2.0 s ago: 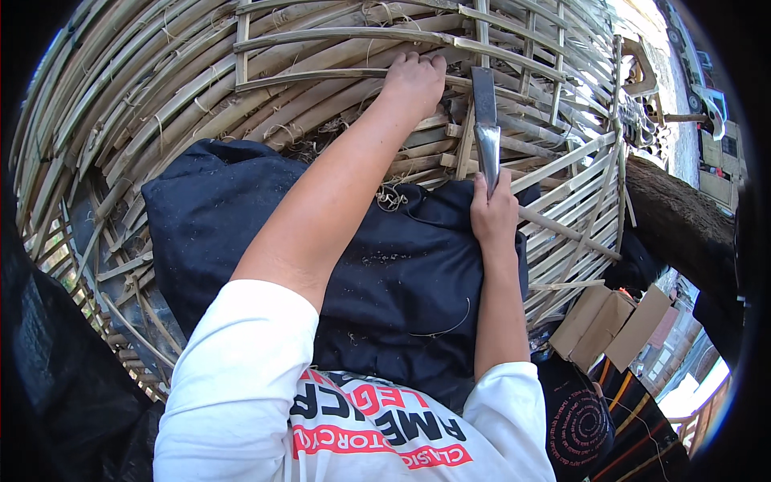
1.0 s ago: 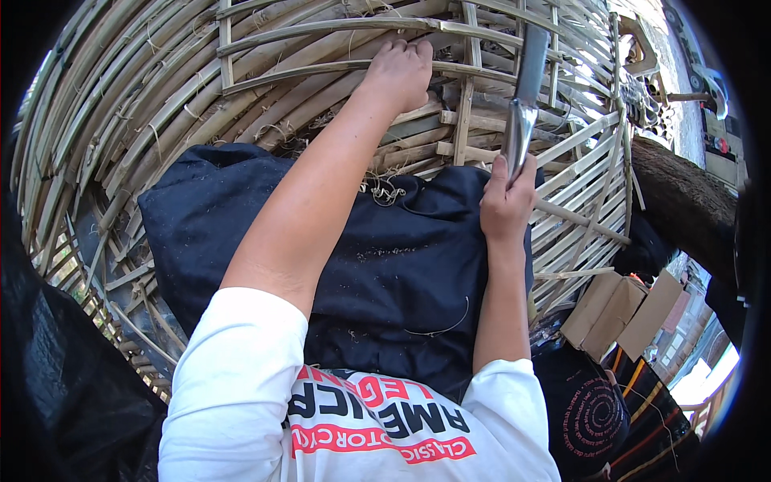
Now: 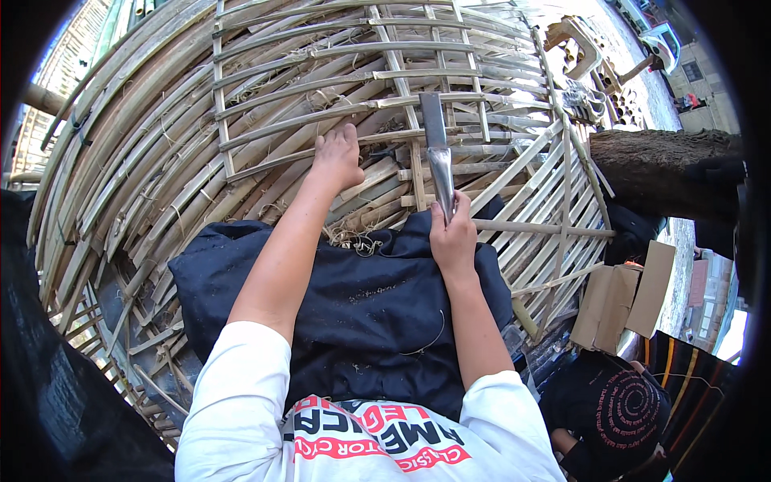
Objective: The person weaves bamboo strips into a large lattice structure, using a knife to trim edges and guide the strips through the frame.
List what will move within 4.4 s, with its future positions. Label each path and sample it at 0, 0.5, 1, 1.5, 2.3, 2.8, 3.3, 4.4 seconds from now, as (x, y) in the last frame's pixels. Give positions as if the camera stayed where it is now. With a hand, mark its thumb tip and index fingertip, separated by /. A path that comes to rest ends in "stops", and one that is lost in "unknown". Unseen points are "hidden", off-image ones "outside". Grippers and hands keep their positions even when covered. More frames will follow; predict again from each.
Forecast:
metal-handled knife: (438, 152) (464, 152) (486, 170) (438, 162) (472, 150) (427, 167) (455, 141) (470, 146)
bamboo lattice panel: (347, 51) (345, 51) (343, 52) (343, 50) (339, 54) (344, 55) (343, 75) (347, 83)
right hand: (437, 204)/(453, 194) (444, 204)/(464, 191) (451, 211)/(472, 195) (444, 204)/(460, 193) (448, 205)/(465, 193) (438, 212)/(454, 200) (445, 199)/(462, 188) (442, 202)/(460, 193)

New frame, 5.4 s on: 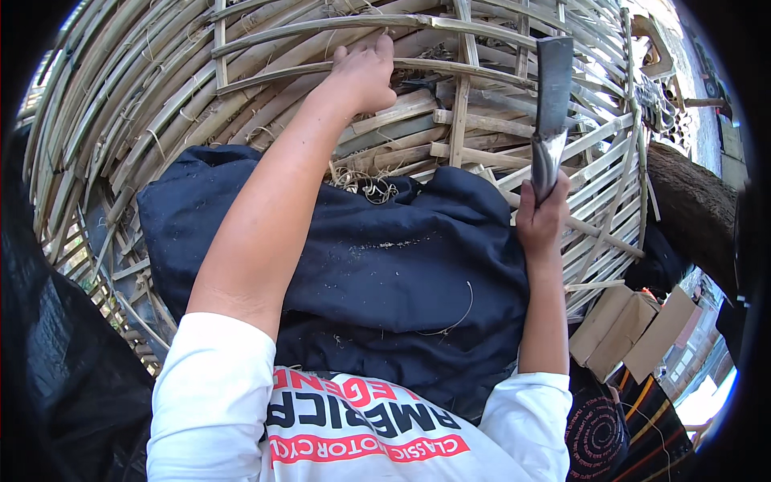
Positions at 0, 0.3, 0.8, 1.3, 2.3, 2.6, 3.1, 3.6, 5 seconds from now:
metal-handled knife: (549, 136) (532, 117) (539, 109) (510, 118) (493, 23) (487, 26) (473, 21) (456, 29) (474, 25)
bamboo lattice panel: (385, 19) (395, 20) (393, 18) (395, 22) outside outside outside outside outside
left hand: (376, 87)/(384, 54) (375, 87)/(386, 53) (378, 84)/(387, 51) (382, 81)/(392, 50) (430, 14)/outside outside outside (430, 12)/(411, 7) (446, 9)/(434, 4)
right hand: (523, 177)/(540, 165) (524, 166)/(539, 162) (527, 166)/(548, 150) (526, 166)/(544, 154) (467, 83)/(482, 78) (465, 84)/(478, 80) (461, 86)/(473, 75) (454, 95)/(464, 83) (460, 92)/(473, 79)

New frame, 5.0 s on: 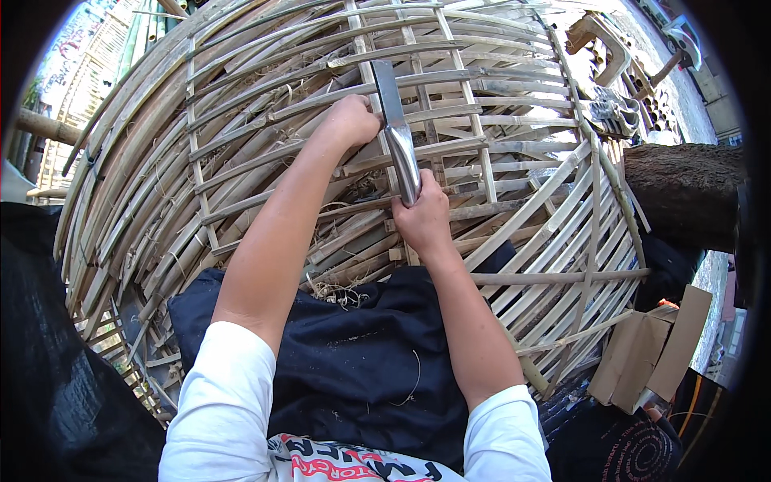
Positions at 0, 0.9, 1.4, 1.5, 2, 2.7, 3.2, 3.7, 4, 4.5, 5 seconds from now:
metal-handled knife: (398, 130) (404, 128) (414, 126) (417, 126) (410, 127) (391, 141) (395, 142) (389, 143) (391, 144) (402, 138) (399, 140)
bamboo lattice panel: (337, 92) (343, 88) (336, 94) (335, 95) (338, 95) (335, 96) (335, 94) (330, 92) (330, 92) (322, 99) (323, 97)
left hand: (375, 121)/(369, 116) (384, 119)/(375, 110) (381, 135)/(387, 114) (375, 141)/(386, 115) (387, 141)/(393, 110) (376, 123)/(396, 110) (383, 120)/(400, 106) (383, 117)/(397, 105) (374, 121)/(395, 105) (366, 211)/(365, 161) (359, 222)/(366, 193)
right hand: (400, 197)/(411, 181) (405, 195)/(417, 182) (416, 199)/(420, 179) (418, 200)/(421, 179) (416, 197)/(427, 176) (409, 204)/(421, 179) (413, 201)/(425, 179) stops

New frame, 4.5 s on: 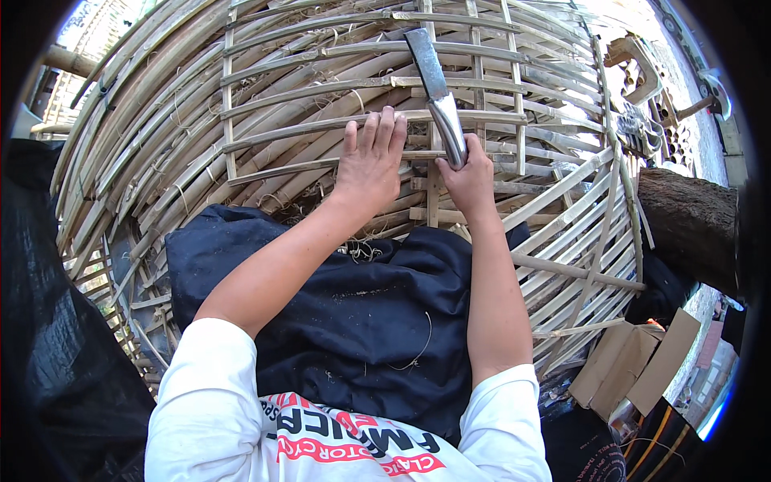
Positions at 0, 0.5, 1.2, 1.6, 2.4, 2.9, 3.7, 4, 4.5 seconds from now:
metal-handled knife: (441, 102) (438, 104) (507, 195) (495, 203) (477, 189) (479, 187) (482, 190) (479, 182) (475, 188)
bamboo lattice panel: (371, 48) (367, 49) (364, 48) (363, 49) (368, 82) (372, 80) (376, 111) stops
left hand: (393, 167)/(403, 116) (381, 178)/(393, 151) (386, 179)/(390, 147) (387, 179)/(392, 145) (384, 181)/(393, 145) (383, 179)/(391, 142) (386, 180)/(395, 139) stops
right hand: (440, 161)/(456, 144) (440, 160)/(454, 145) (497, 238)/(513, 222) (489, 238)/(506, 221) (491, 229)/(508, 223) (493, 227)/(509, 219) stops

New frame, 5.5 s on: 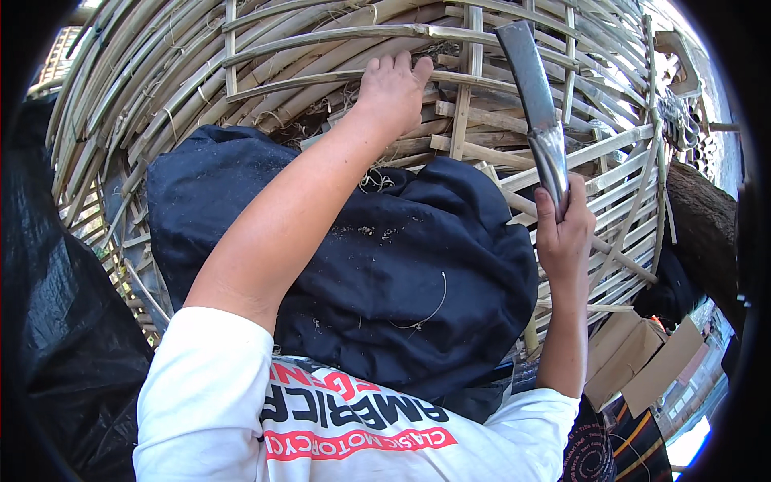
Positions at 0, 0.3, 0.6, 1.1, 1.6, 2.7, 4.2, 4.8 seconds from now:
metal-handled knife: (545, 130) (542, 154) (542, 158) (539, 148) (504, 131) (500, 128) (533, 135) (518, 130)
bamboo lattice panel: (404, 29) (405, 15) (401, 9) outside outside (388, 14) (399, 2) outside
right hand: (540, 187)/(556, 183) (536, 202)/(549, 204) (534, 207)/(547, 206) (520, 185)/(543, 166) (518, 173)/(539, 161) (519, 173)/(538, 153) (532, 182)/(548, 173) (527, 176)/(547, 170)

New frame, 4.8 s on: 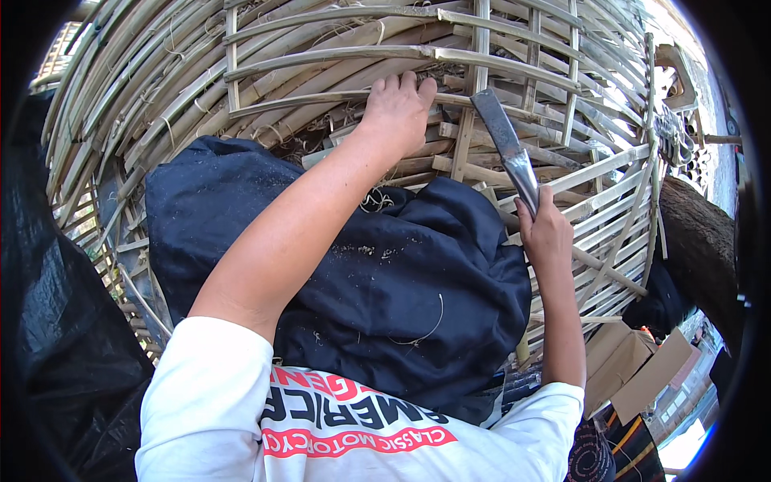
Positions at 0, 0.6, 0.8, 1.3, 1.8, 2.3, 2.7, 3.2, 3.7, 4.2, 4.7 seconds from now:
metal-handled knife: (516, 159) (550, 163) (588, 183) (483, 172) (472, 166) (460, 155) (473, 155) (464, 159) (479, 159) (504, 170) (471, 155)
bamboo lattice panel: (407, 14) (409, 42) outside outside outside outside outside (401, 5) outside (405, 9) (398, 21)
left hand: (408, 128)/(422, 91) (408, 124)/(417, 91) (408, 123)/(417, 90) (426, 117)/(433, 96) (414, 119)/(427, 89) (411, 120)/(428, 83) (411, 129)/(428, 90) (413, 125)/(423, 92) (414, 123)/(424, 91) (411, 118)/(421, 89) (417, 123)/(426, 90)
right hand: (522, 205)/(541, 199) (534, 209)/(546, 208) (547, 230)/(544, 233) (440, 203)/(465, 204) (425, 198)/(460, 199) (432, 189)/(461, 191) (436, 195)/(461, 199) (434, 191)/(460, 195) (439, 193)/(470, 195) (439, 189)/(467, 191) (435, 189)/(464, 193)

